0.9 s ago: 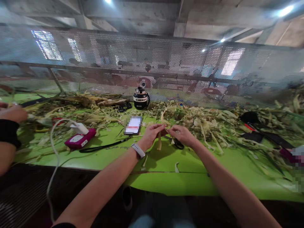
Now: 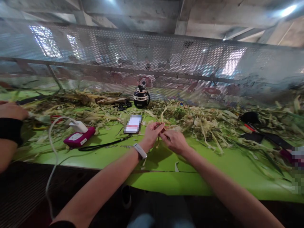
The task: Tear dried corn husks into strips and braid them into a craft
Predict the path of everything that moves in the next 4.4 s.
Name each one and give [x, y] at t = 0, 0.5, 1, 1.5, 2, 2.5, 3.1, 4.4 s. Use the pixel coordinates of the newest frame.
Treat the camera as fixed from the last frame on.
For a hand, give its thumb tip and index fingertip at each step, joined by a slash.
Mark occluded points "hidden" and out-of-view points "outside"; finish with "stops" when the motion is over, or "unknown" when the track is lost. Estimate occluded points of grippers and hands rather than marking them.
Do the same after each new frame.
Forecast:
braided corn husk strips: [162, 127] [162, 129] [163, 126] [163, 126] [168, 130] [172, 134] [171, 132] [161, 124]
right hand: [162, 135]/[165, 140] [160, 139]/[164, 142] [170, 126]/[172, 132] [166, 131]/[169, 137] [173, 123]/[173, 132] [172, 122]/[172, 130] [170, 125]/[168, 129] [162, 135]/[162, 135]

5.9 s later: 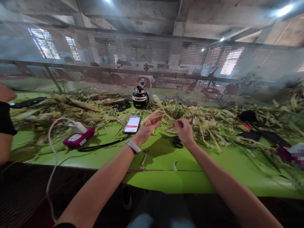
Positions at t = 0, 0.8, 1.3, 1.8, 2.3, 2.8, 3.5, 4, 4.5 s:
braided corn husk strips: [163, 114] [164, 122] [161, 121] [166, 124] [166, 124] [163, 123] [167, 127] [167, 125] [162, 124]
left hand: [161, 124]/[161, 114] [161, 121]/[161, 120] [162, 121]/[158, 118] [164, 124]/[165, 123] [167, 129]/[167, 124] [163, 124]/[161, 121] [167, 134]/[168, 128] [168, 130]/[167, 125] [164, 126]/[161, 125]
right hand: [174, 122]/[174, 124] [175, 121]/[174, 122] [157, 137]/[155, 133] [170, 124]/[169, 127] [170, 124]/[169, 128] [166, 125]/[174, 117] [171, 123]/[170, 125] [171, 123]/[171, 124] [166, 130]/[166, 130]

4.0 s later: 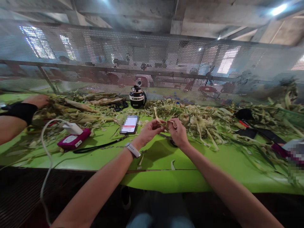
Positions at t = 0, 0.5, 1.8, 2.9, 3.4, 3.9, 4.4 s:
left hand: [166, 129]/[165, 124] [162, 125]/[159, 124] [162, 126]/[159, 124] [162, 123]/[160, 127] [167, 128]/[165, 130] [164, 125]/[160, 128] [165, 127]/[161, 129]
right hand: [168, 123]/[169, 124] [163, 129]/[164, 129] [161, 132]/[159, 131] [166, 124]/[165, 125] [167, 123]/[168, 126] [173, 118]/[175, 116] [167, 124]/[164, 123]

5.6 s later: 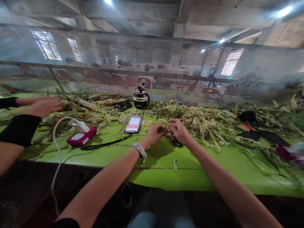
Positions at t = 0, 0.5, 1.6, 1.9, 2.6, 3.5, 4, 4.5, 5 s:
braided corn husk strips: [167, 128] [170, 131] [173, 129] [167, 125] [164, 123] [166, 125] [170, 126] [169, 133] [169, 130]
left hand: [170, 133]/[165, 133] [172, 136]/[171, 139] [175, 132]/[168, 137] [168, 125]/[163, 130] [167, 123]/[166, 123] [168, 124]/[162, 130] [171, 130]/[170, 132] [173, 137]/[171, 140] [174, 133]/[172, 138]
right hand: [168, 126]/[168, 125] [168, 125]/[168, 126] [173, 119]/[175, 127] [169, 123]/[175, 131] [161, 130]/[165, 136] [171, 120]/[173, 128] [169, 123]/[169, 127] [167, 128]/[166, 125] [170, 123]/[168, 127]

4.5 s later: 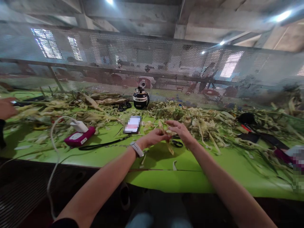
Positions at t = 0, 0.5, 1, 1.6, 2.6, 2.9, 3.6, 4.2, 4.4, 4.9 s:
braided corn husk strips: [169, 134] [169, 131] [166, 130] [169, 130] [163, 125] [162, 127] [157, 121] [168, 132] [169, 134] [168, 130]
left hand: [173, 138]/[170, 141] [173, 133]/[172, 139] [171, 130]/[167, 137] [169, 128]/[165, 135] [166, 124]/[165, 125] [164, 122]/[164, 124] [162, 121]/[159, 126] [173, 136]/[170, 139] [175, 138]/[168, 143] [169, 128]/[168, 133]
right hand: [167, 128]/[165, 125] [169, 124]/[168, 128] [169, 123]/[170, 132] [173, 121]/[175, 125] [159, 133]/[162, 137] [159, 135]/[163, 139] [164, 128]/[168, 135] [168, 126]/[166, 128] [166, 126]/[166, 128] [170, 124]/[171, 130]

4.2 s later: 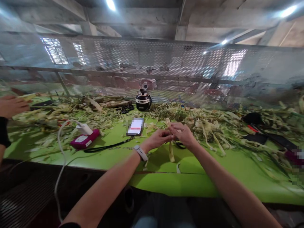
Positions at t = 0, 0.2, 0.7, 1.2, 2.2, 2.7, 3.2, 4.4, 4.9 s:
braided corn husk strips: [171, 134] [172, 136] [170, 132] [172, 132] [164, 125] [164, 127] [164, 125] [171, 127] [167, 126]
left hand: [176, 138]/[173, 141] [178, 140]/[171, 145] [172, 130]/[171, 135] [174, 132]/[168, 138] [166, 125]/[165, 129] [163, 122]/[165, 124] [163, 123]/[161, 121] [172, 133]/[169, 127] [168, 128]/[165, 127]
right hand: [170, 128]/[169, 130] [168, 128]/[169, 130] [173, 126]/[174, 132] [173, 125]/[175, 130] [166, 131]/[170, 136] [173, 125]/[175, 130] [164, 132]/[166, 135] [174, 127]/[173, 127] [170, 127]/[173, 122]

